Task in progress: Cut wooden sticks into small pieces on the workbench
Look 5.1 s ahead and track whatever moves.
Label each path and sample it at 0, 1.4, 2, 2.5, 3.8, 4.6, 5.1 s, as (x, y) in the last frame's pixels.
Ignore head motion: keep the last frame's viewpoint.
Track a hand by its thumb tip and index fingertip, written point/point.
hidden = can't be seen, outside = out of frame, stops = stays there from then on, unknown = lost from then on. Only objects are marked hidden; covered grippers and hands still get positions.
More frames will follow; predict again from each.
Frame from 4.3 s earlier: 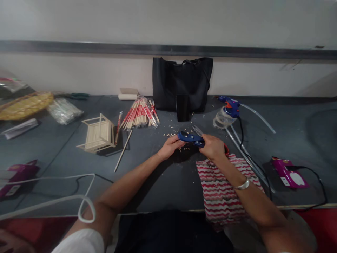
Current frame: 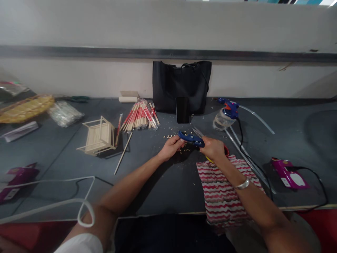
short wooden stick: hidden (179, 141) (181, 140) (182, 139) (181, 136) (176, 130) hidden
left hand: (188, 140)/(183, 144) (188, 143)/(186, 144) (189, 143)/(185, 145) (187, 140)/(184, 143) (181, 136)/(184, 141) (178, 131)/(180, 134) (186, 141)/(189, 141)
right hand: (201, 147)/(199, 144) (201, 146)/(199, 137) (201, 146)/(199, 137) (201, 149)/(202, 144) (205, 149)/(202, 140) (199, 143)/(199, 134) (200, 147)/(197, 136)

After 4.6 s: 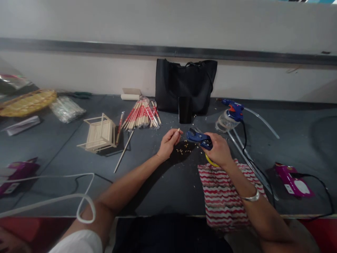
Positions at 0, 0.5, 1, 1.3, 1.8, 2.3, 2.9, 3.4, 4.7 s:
blue hand cutter: (200, 138) (196, 141) (196, 141) stops
short wooden stick: (179, 131) hidden hidden hidden hidden (183, 140) (183, 141) (182, 140) hidden
left hand: (180, 131)/(182, 134) (188, 142)/(191, 142) (189, 142)/(190, 143) (189, 142)/(191, 142) (190, 142)/(188, 146) (190, 140)/(186, 145) (191, 142)/(185, 143) (190, 141)/(185, 143) (191, 145)/(190, 138)
right hand: (201, 144)/(202, 135) (202, 148)/(199, 137) (203, 149)/(199, 139) (203, 149)/(199, 139) (204, 150)/(202, 145) stops

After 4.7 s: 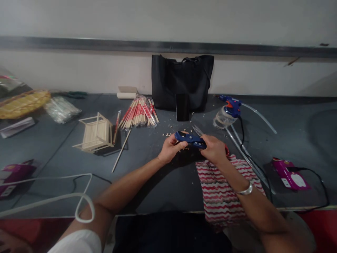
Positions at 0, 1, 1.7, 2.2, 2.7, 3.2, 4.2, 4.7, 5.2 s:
left hand: (188, 143)/(187, 136) (186, 137)/(183, 142) (186, 137)/(183, 144) (184, 136)/(182, 143) (184, 135)/(182, 141) (183, 135)/(184, 134) (187, 139)/(186, 143) stops
right hand: (202, 148)/(198, 142) (202, 145)/(200, 142) (202, 145)/(200, 142) (202, 145)/(200, 142) (202, 144)/(201, 142) (205, 142)/(202, 134) (202, 144)/(200, 134) (202, 145)/(199, 135) (202, 146)/(201, 141)

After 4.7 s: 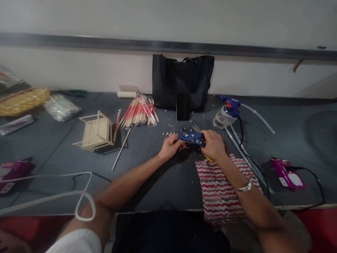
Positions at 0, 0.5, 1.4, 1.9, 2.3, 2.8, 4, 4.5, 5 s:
right hand: (202, 144)/(199, 134) (202, 145)/(200, 141) (203, 144)/(202, 141) (202, 143)/(201, 133) (201, 144)/(200, 134) (202, 144)/(200, 137) (201, 145)/(199, 140) stops

